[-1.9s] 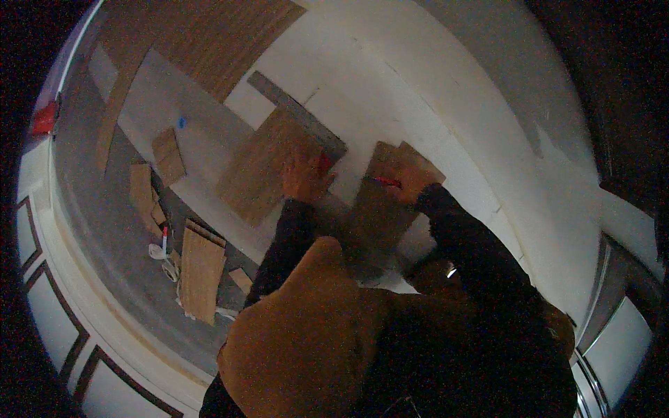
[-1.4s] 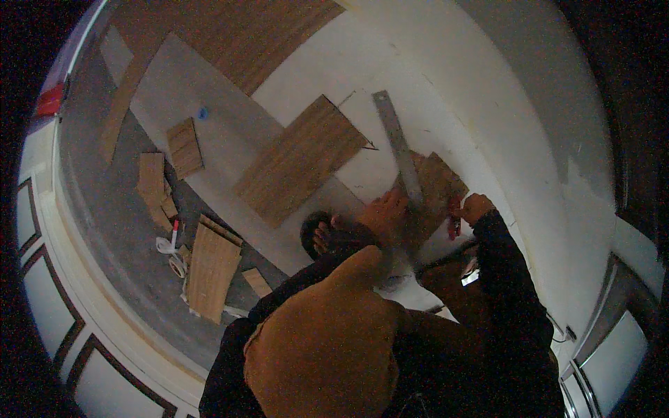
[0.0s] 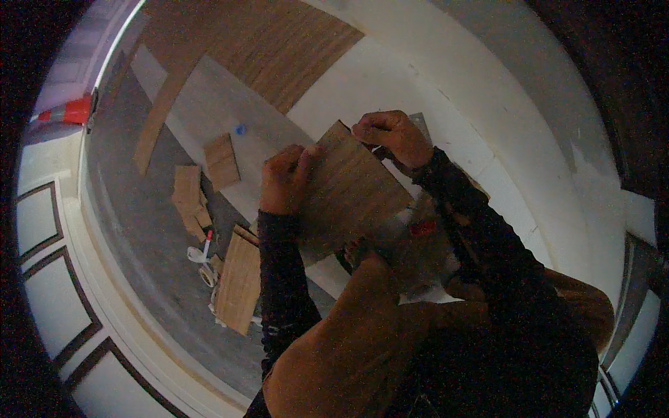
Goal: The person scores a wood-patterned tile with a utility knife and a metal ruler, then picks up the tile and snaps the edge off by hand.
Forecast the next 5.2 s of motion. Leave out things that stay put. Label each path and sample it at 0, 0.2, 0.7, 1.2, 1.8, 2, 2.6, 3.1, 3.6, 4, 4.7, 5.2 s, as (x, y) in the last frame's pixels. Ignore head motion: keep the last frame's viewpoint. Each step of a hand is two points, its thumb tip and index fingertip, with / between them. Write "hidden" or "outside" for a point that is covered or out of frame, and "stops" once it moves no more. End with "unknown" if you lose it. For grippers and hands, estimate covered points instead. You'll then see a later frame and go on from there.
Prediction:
wood-patterned tile: (345, 190) (352, 216) (333, 192) (286, 189) (301, 190) (301, 184) (323, 141) (311, 168) (310, 173) (308, 173) (299, 180) (332, 203)
red utility knife: hidden hidden hidden hidden (487, 192) (442, 144) (361, 207) (369, 214) (349, 204) (341, 206) (336, 221) (360, 281)
left hand: (313, 152)/(309, 160) (318, 167)/(311, 176) (290, 168)/(288, 176) (270, 182)/(266, 184) (287, 176)/(281, 168) (267, 193)/(267, 188) (325, 183)/(324, 158) (328, 198)/(321, 174) (307, 207)/(303, 183) (315, 210)/(307, 181) (331, 212)/(307, 185) (361, 266)/(336, 208)
right hand: (355, 131)/(353, 140) (386, 95)/(377, 109) (407, 154)/(410, 147) (448, 209)/(451, 169) (484, 204)/(483, 194) (444, 159)/(436, 148) (365, 230)/(371, 188) (382, 237)/(377, 188) (365, 223)/(365, 176) (356, 226)/(359, 177) (351, 241)/(354, 195) (366, 305)/(379, 247)

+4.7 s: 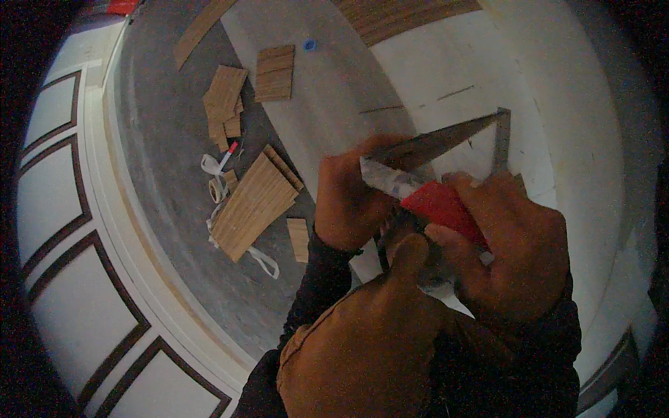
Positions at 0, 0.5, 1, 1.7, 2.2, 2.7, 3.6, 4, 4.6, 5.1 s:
wood-patterned tile: (431, 144) (444, 182) (443, 180) (439, 172) (440, 170) (438, 170) (432, 172) (430, 171) (425, 173) (437, 177)
red utility knife: (429, 202) (427, 278) (417, 267) (419, 281) (415, 277) (411, 253) (406, 265) (401, 267) (445, 241) (397, 271)
left hand: (416, 185)/(402, 142) (420, 254)/(425, 183) (422, 238)/(422, 182) (410, 220)/(411, 178) (410, 221)/(413, 177) (411, 229)/(417, 181) (401, 221)/(406, 179) (403, 216)/(408, 178) (389, 217)/(397, 181) (412, 224)/(412, 182)
right hand: (438, 232)/(460, 182) (423, 306)/(462, 251) (415, 291)/(450, 241) (412, 307)/(450, 252) (408, 302)/(450, 248) (407, 280)/(448, 226) (401, 297)/(436, 242) (402, 293)/(433, 236) (436, 269)/(462, 219) (404, 300)/(423, 237)

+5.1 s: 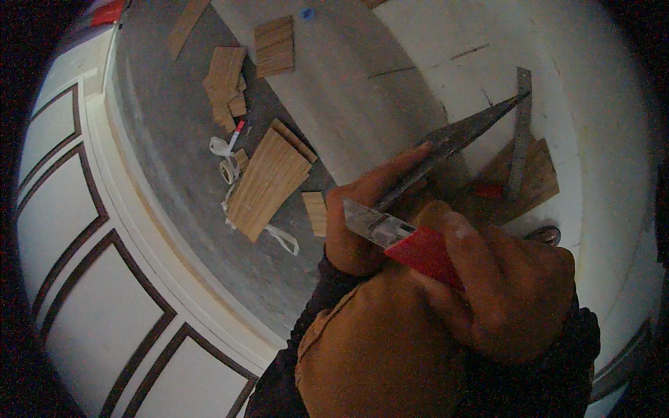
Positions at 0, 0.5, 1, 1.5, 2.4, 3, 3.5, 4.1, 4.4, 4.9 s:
wood-patterned tile: (454, 140) (451, 156) (438, 155) (441, 148) (437, 154) (431, 150) (410, 123) (421, 128) (427, 143) (393, 148)
red utility knife: (414, 247) (411, 260) (460, 243) (410, 251) (447, 224) (570, 127) (539, 124) (541, 132) (587, 124) (490, 99)
left hand: (429, 193)/(427, 146) (414, 207)/(417, 163) (401, 206)/(403, 164) (419, 207)/(408, 155) (395, 200)/(400, 166) (386, 191)/(391, 162) (340, 120)/(338, 110) (374, 111)/(367, 96) (380, 110)/(369, 99) (405, 120)/(401, 84)
right hand: (422, 280)/(442, 208) (418, 288)/(449, 225) (448, 265)/(483, 207) (421, 283)/(443, 218) (443, 257)/(469, 193) (566, 146)/(552, 135) (570, 117)/(510, 121) (552, 140)/(518, 127) (542, 128)/(542, 107) (456, 150)/(468, 130)

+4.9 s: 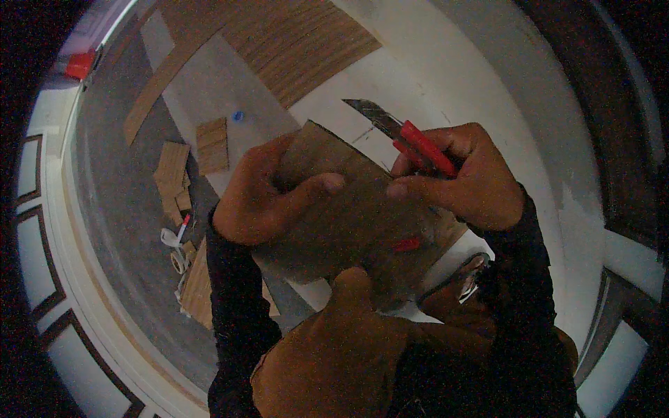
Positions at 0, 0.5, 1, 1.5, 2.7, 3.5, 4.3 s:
wood-patterned tile: (334, 209) (361, 214) (351, 214) (339, 224) (339, 235) (350, 236) (368, 231)
red utility knife: (414, 142) (441, 127) (442, 110) (411, 157) (428, 170) (416, 165) (429, 149)
left hand: (341, 180)/(333, 148) (359, 179)/(357, 159) (349, 194)/(356, 160) (330, 204)/(342, 168) (354, 210)/(352, 180) (360, 226)/(365, 190) (367, 220)/(375, 185)
right hand: (393, 197)/(400, 177) (406, 167)/(410, 173) (419, 122)/(419, 137) (401, 188)/(428, 190) (400, 220)/(411, 210) (391, 212)/(414, 208) (399, 194)/(411, 197)

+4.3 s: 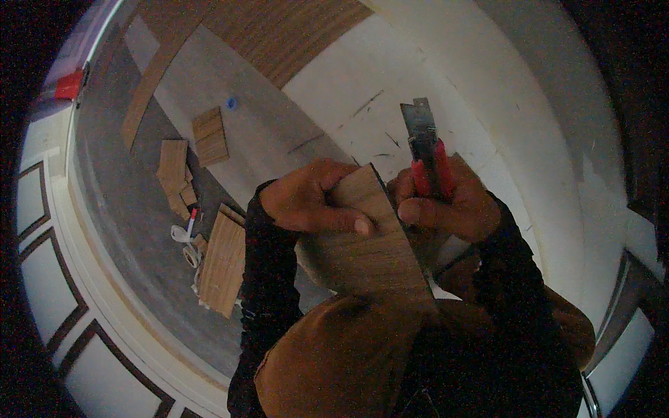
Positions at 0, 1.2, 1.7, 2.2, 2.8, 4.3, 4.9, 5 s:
wood-patterned tile: (368, 242) (365, 238) (369, 238) (365, 239) (341, 260) (323, 159) (326, 169) (330, 166)
red utility knife: (429, 167) (414, 182) (422, 168) (425, 156) (404, 169) (390, 127) (386, 151) (392, 142)
left hand: (366, 232)/(376, 193) (382, 233)/(371, 196) (374, 232)/(369, 195) (370, 244)/(373, 195) (322, 259)/(325, 228) (286, 176)/(285, 167) (297, 182)/(300, 173) (296, 179)/(298, 172)
right hand: (396, 214)/(409, 212) (421, 213)/(423, 199) (417, 217)/(420, 209) (412, 222)/(418, 213) (408, 208)/(401, 170) (421, 162)/(416, 142) (419, 161)/(405, 135) (417, 152)/(404, 128)

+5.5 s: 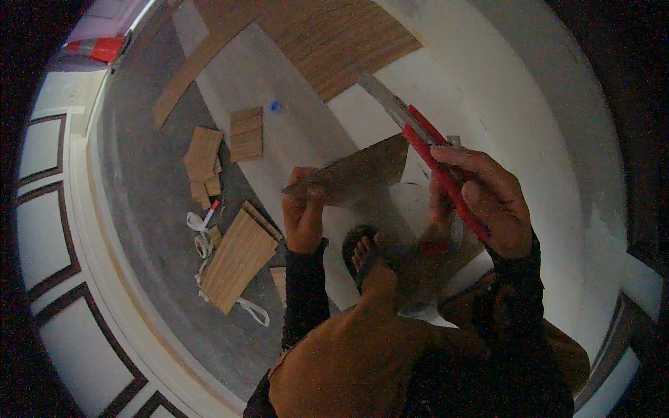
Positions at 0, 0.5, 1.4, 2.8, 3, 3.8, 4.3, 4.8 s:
wood-patterned tile: (355, 176) (355, 178) (353, 177) (358, 202) (359, 204) (365, 199) (357, 204) (359, 202)
red utility knife: (429, 148) (435, 161) (438, 178) (379, 303) (378, 306) (380, 273) (376, 308) (376, 305)
left hand: (314, 187)/(322, 182) (312, 186)/(320, 178) (330, 215)/(329, 196) (372, 240)/(345, 205) (370, 241)/(348, 209) (372, 237)/(347, 203) stops
right hand: (462, 194)/(435, 136) (462, 191)/(444, 153) (452, 205)/(447, 164) (393, 316)/(395, 270) (388, 316)/(391, 268) (382, 293)/(394, 246) (391, 322)/(390, 276) (395, 318)/(394, 272)

